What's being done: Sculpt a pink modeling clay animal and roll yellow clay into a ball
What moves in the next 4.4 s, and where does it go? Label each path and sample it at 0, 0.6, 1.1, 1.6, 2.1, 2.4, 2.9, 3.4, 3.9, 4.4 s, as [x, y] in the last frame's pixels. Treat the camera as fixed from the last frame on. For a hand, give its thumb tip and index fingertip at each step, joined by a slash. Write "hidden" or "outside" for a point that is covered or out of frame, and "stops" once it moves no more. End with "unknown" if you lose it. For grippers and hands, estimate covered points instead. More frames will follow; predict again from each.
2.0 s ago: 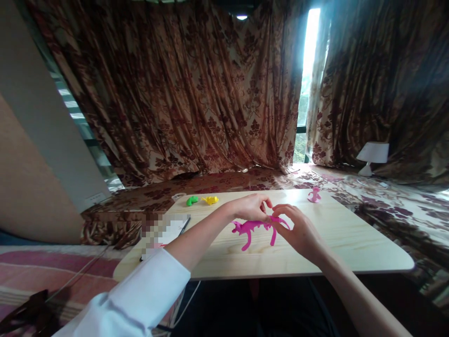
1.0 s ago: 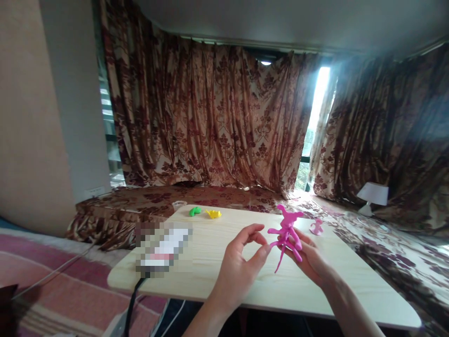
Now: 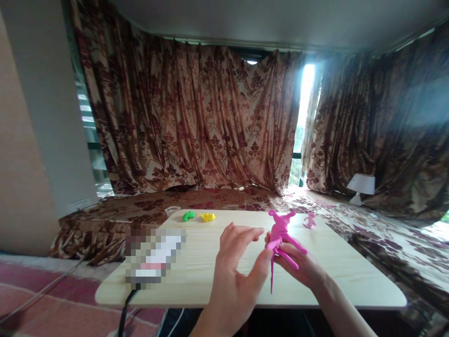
large pink clay animal: [279, 235] [264, 233] [264, 231] [269, 225] [271, 216] [268, 212] [259, 212] [266, 213] [266, 216] [266, 220]
left hand: [267, 250]/[268, 230] [251, 219]/[254, 222] [254, 223]/[256, 226] [243, 224]/[246, 219] [246, 241]/[248, 237] [242, 241]/[245, 238] [250, 231]/[255, 243] [242, 235]/[249, 236] [253, 242]/[254, 236] [255, 245]/[258, 236]
right hand: [279, 242]/[271, 236] [271, 236]/[265, 230] [270, 237]/[264, 232] [273, 234]/[268, 230] [272, 225]/[269, 224] [272, 221]/[270, 218] [264, 220]/[265, 217] [270, 222]/[267, 219] [273, 227]/[267, 224] [273, 227]/[267, 224]

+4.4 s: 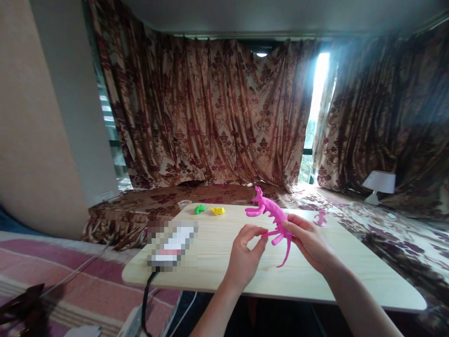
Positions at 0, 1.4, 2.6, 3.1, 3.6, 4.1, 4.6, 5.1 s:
large pink clay animal: [276, 213] [265, 234] [277, 236] [278, 249] [278, 255] [282, 249] [279, 254] [280, 254]
left hand: [265, 237]/[268, 229] [244, 248]/[248, 246] [254, 243]/[258, 236] [257, 247]/[263, 239] [259, 248]/[266, 241] [258, 253]/[261, 233] [260, 251]/[264, 245] [262, 249]/[265, 242]
right hand: [284, 221]/[277, 218] [267, 237]/[268, 234] [281, 240]/[275, 232] [280, 239]/[271, 228] [277, 240]/[265, 240] [281, 237]/[272, 236] [277, 239]/[267, 236] [277, 238]/[268, 233]

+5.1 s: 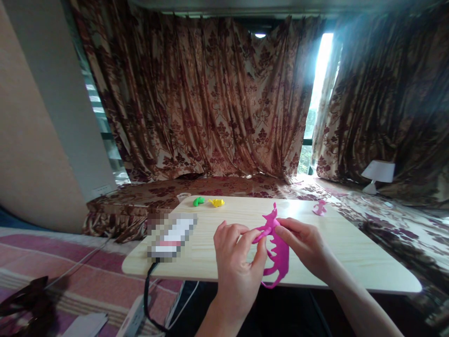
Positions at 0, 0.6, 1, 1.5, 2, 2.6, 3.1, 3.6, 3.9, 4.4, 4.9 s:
large pink clay animal: [281, 245] [288, 236] [292, 236] [313, 222] [335, 213] [332, 220] [334, 221] [331, 215] [318, 213] [314, 214] [313, 218]
left hand: [261, 240]/[264, 234] [249, 239]/[254, 232] [268, 251]/[269, 241] [257, 247]/[258, 233] [256, 246]/[256, 242] [258, 246]/[258, 244] [258, 246]/[259, 245] [255, 244]/[257, 244] [273, 231]/[276, 229] [311, 249]/[300, 230] [301, 244]/[311, 236]
right hand: [277, 229]/[268, 224] [284, 220]/[276, 217] [288, 218]/[279, 219] [301, 212]/[295, 217] [327, 212]/[326, 210] [323, 216]/[322, 214] [341, 213]/[338, 211] [335, 217]/[332, 217] [331, 217]/[315, 213] [318, 219]/[306, 217] [315, 220]/[303, 219]

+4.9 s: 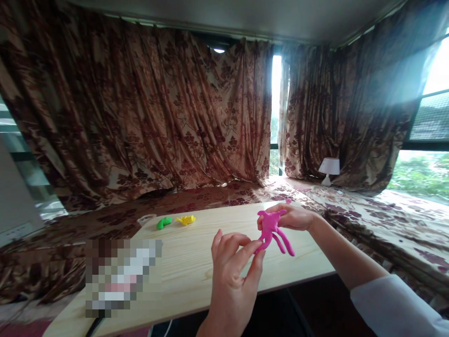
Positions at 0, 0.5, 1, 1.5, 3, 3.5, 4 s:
large pink clay animal: [270, 225] [271, 218] [249, 206] [241, 201] [239, 210] [239, 209] [253, 202]
left hand: [259, 255]/[267, 245] [267, 225]/[272, 210] [249, 208]/[250, 206] [245, 206]/[241, 204] [246, 209]/[242, 210] [247, 207]/[243, 207] [258, 205]/[257, 204]
right hand: [272, 226]/[263, 227] [266, 220]/[256, 223] [265, 209]/[259, 211] [269, 209]/[264, 218] [244, 236]/[241, 237] [244, 236]/[240, 233] [287, 229]/[284, 229]

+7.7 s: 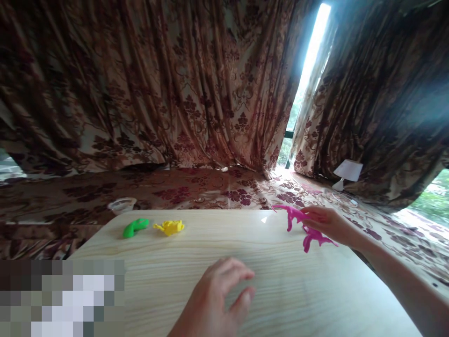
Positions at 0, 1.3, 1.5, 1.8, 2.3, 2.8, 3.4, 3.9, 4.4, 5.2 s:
large pink clay animal: [307, 226] [326, 244] [339, 249] [356, 252] [329, 227] [322, 229] [322, 230] [323, 233] [329, 219] [321, 206]
left hand: [252, 272]/[258, 266] [269, 213]/[269, 209] [272, 221]/[274, 221] [269, 230]/[272, 233] [266, 236]/[267, 243] [265, 237]/[268, 242] [265, 238]/[268, 243] [265, 238]/[268, 244] [288, 225]/[289, 226] [312, 223]/[304, 211]
right hand: [303, 220]/[299, 216] [326, 235]/[314, 219] [339, 242]/[326, 226] [358, 236]/[347, 241] [336, 226]/[343, 237] [331, 229]/[333, 239] [329, 230]/[327, 234] [333, 234]/[328, 229] [338, 227]/[331, 224] [329, 217]/[326, 221]

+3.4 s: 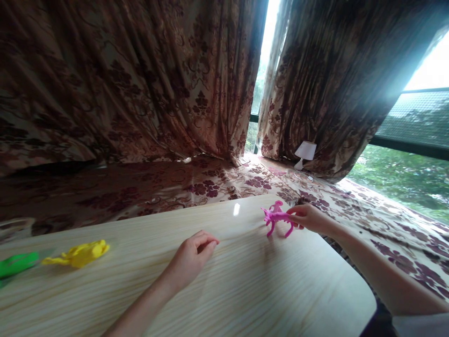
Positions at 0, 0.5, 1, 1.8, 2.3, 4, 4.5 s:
large pink clay animal: [281, 216] [282, 219] [285, 207] [275, 195] [269, 196] hidden hidden
left hand: [217, 243]/[221, 248] [217, 244]/[222, 249] [241, 224]/[244, 223] [263, 221]/[256, 207] [273, 235]/[271, 235] [245, 231]/[249, 230] [245, 232]/[249, 230]
right hand: [286, 216]/[286, 219] [291, 219]/[287, 214] [293, 215]/[287, 212] [282, 208]/[280, 212] [275, 208]/[272, 212] unknown

